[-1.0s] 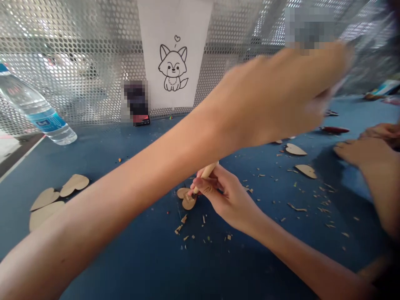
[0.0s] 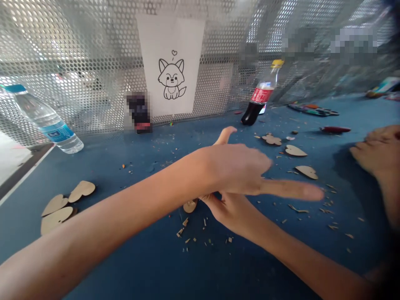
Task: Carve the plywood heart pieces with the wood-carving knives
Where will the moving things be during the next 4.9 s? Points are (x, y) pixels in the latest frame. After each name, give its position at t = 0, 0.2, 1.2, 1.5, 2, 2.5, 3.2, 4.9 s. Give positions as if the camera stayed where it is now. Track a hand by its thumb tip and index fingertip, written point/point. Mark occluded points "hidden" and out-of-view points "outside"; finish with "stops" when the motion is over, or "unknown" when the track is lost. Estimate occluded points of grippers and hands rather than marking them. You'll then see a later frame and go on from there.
large flat plywood heart with hole: (52, 248) (52, 248) (52, 248) (52, 248) (52, 248) (52, 248) (52, 248) (97, 264)
right hand: (195, 189)/(191, 188) (193, 189)/(193, 194) (193, 190)/(189, 189) (200, 191)/(197, 192) (202, 183)/(203, 185) (203, 173)/(205, 176) (200, 179)/(203, 182) (196, 181)/(198, 183)

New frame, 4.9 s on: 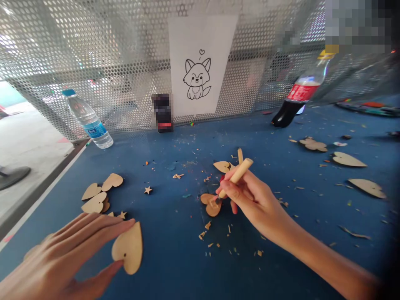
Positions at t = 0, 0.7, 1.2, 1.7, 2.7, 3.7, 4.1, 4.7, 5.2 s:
carving knife with pale wooden handle: (235, 178) (226, 187) (228, 185) (232, 182) (269, 170) (274, 171) (274, 175) (256, 180) (239, 186)
small thick carved plywood heart: (211, 204) (211, 204) (211, 204) (211, 204) (210, 187) (222, 206) (222, 207) (218, 207) (217, 208)
large flat plywood heart with hole: (129, 248) (165, 250) stops
left hand: (110, 250)/(128, 224) (360, 153)/(326, 171) (347, 204)/(301, 199) unknown
right hand: (223, 183)/(224, 185) (217, 190)/(218, 198) (227, 191)/(215, 184) (228, 170)/(243, 196) (298, 144)/(302, 171) (316, 127)/(308, 184) (321, 126)/(307, 188) (258, 143)/(270, 189) (247, 162)/(248, 201)

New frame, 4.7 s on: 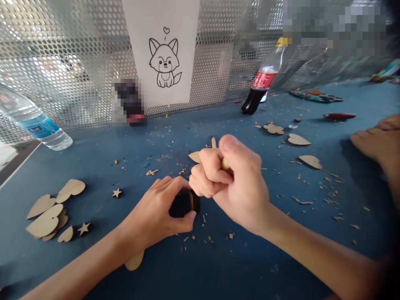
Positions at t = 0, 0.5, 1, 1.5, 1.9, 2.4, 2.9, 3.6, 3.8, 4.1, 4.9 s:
carving knife with pale wooden handle: (216, 172) (198, 183) (278, 151) (220, 167) (219, 170) (211, 179) (205, 183) (218, 179) (218, 179) (220, 180) (209, 174)
left hand: (186, 211)/(190, 197) (187, 212)/(191, 198) (187, 212)/(190, 195) (186, 213)/(189, 196) (186, 211)/(191, 195) (192, 212)/(184, 200) (193, 212)/(182, 203) (196, 213)/(195, 202) (196, 214)/(193, 204) (195, 215)/(195, 199) (196, 216)/(189, 200)
right hand: (214, 132)/(232, 180) (200, 155)/(210, 196) unknown

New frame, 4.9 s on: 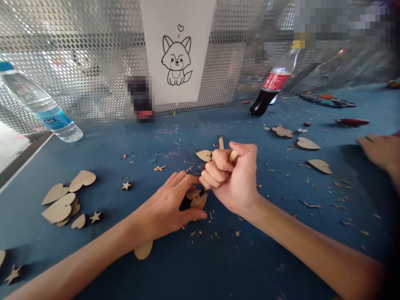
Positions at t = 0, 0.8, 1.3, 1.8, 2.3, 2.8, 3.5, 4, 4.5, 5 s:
carving knife with pale wooden handle: (221, 171) (226, 169) (221, 184) (204, 191) (214, 192) (210, 195) (202, 193) (209, 195) (211, 195) (208, 196)
left hand: (203, 212)/(198, 196) (202, 209)/(205, 191) (201, 212)/(201, 174) (200, 212)/(194, 192) (202, 209)/(201, 192) stops
right hand: (228, 142)/(235, 171) (236, 147)/(233, 169) (217, 187)/(227, 189) (216, 186)/(218, 195) (214, 191)/(208, 201) (219, 193)/(212, 202) (218, 185)/(224, 197) (214, 194)/(204, 199) (217, 193)/(203, 191) (218, 193)/(209, 198)

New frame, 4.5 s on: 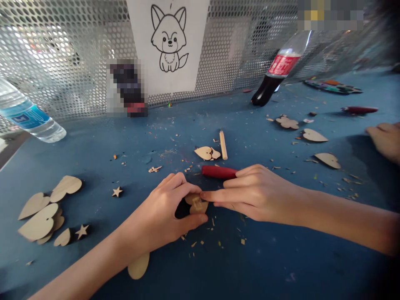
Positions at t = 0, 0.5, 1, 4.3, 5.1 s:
carving knife with pale wooden handle: (212, 201) (209, 203) hidden hidden (245, 180)
right hand: (219, 200)/(203, 196) (221, 199)/(211, 204) (197, 213)/(239, 219) unknown

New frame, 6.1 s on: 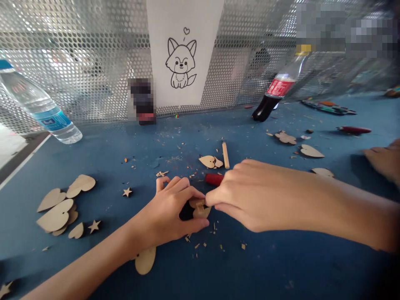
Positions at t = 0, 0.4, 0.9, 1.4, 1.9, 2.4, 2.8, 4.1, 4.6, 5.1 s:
carving knife with pale wooden handle: (209, 205) (210, 205) (218, 207) (246, 133) (227, 164) (224, 176) (223, 177) (212, 183) (211, 180) (212, 178)
small thick carved plywood heart: (200, 208) (199, 209) (200, 208) (195, 204) (197, 199) (198, 198) (198, 198) (203, 202) stops
carving knife with red handle: (215, 179) (215, 179) (215, 179) (215, 179) (215, 179) hidden hidden (225, 176) (227, 173) (232, 167)
left hand: (202, 221)/(199, 205) (203, 219)/(202, 204) (203, 220)/(201, 204) (205, 217)/(196, 186) (195, 209)/(202, 191) (193, 208)/(201, 189) (193, 207)/(202, 190) (218, 183)/(211, 191) (212, 181)/(209, 191) (214, 180)/(210, 189)
right hand: (230, 201)/(231, 215) (222, 199)/(226, 213) (221, 206)/(206, 211) (253, 133)/(253, 128) (212, 170)/(214, 180) (208, 184)/(212, 192) (205, 189)/(211, 193) (231, 179)/(232, 180) unknown

